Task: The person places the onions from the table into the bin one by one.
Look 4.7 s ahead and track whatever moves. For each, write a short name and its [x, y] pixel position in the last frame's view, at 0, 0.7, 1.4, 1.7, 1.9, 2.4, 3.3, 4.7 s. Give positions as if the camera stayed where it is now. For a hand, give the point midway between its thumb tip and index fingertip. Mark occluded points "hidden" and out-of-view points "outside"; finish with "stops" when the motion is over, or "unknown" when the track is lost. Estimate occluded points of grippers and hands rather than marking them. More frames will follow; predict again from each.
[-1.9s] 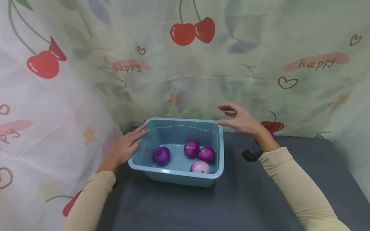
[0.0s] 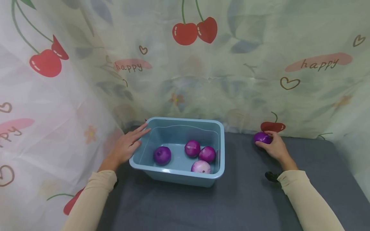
purple onion: [262, 139] [252, 128] [228, 117] [210, 114] [197, 114] [175, 121] [169, 139] [177, 158]
right hand: [258, 136] [249, 124] [224, 116] [207, 113] [194, 114] [173, 121] [164, 139] [171, 140]

